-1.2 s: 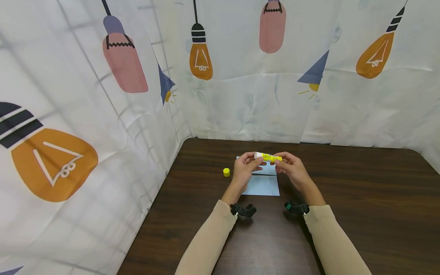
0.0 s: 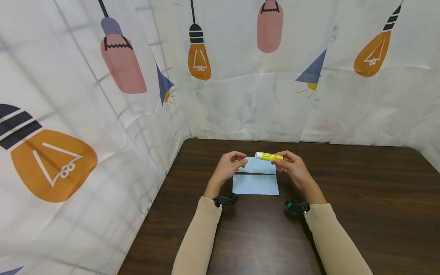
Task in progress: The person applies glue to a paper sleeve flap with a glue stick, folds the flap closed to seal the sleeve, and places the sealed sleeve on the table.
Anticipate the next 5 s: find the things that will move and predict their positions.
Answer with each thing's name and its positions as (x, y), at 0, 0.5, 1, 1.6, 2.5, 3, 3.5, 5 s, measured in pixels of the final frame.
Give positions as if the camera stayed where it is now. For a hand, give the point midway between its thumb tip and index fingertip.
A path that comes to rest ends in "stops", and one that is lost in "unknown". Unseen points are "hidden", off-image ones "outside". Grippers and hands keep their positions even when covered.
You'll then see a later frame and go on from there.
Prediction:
yellow glue stick cap: (225, 172) (225, 172) (225, 172) (226, 171) (226, 171) (225, 170) (227, 167) (240, 154)
left hand: (241, 160) (227, 159) (223, 166) (222, 171) (221, 173) (221, 172) (222, 169) (234, 155)

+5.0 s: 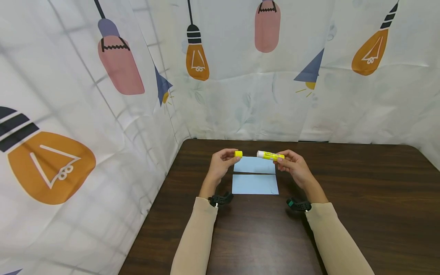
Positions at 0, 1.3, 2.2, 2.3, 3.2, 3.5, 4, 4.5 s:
yellow glue stick cap: (239, 154) (249, 154) (251, 155) stops
left hand: (233, 155) (244, 156) (245, 156) stops

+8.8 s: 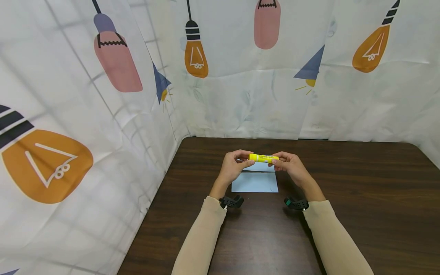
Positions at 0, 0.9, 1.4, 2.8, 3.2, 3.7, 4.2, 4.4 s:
right hand: (266, 160) (266, 160) (266, 161) (267, 160) (266, 162) (264, 170) (266, 170) (267, 169)

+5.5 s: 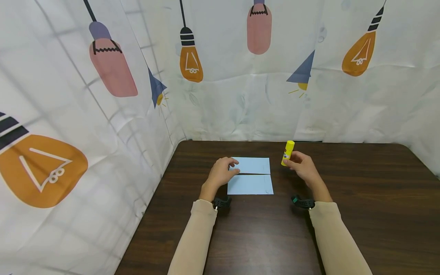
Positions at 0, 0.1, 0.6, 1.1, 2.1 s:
yellow glue stick: (287, 154) (289, 155) (295, 158) (297, 160) (298, 160)
yellow glue stick cap: (290, 144) (292, 145) (297, 149) (299, 152) (301, 152)
right hand: (280, 158) (281, 159) (288, 161) (291, 163) (293, 163)

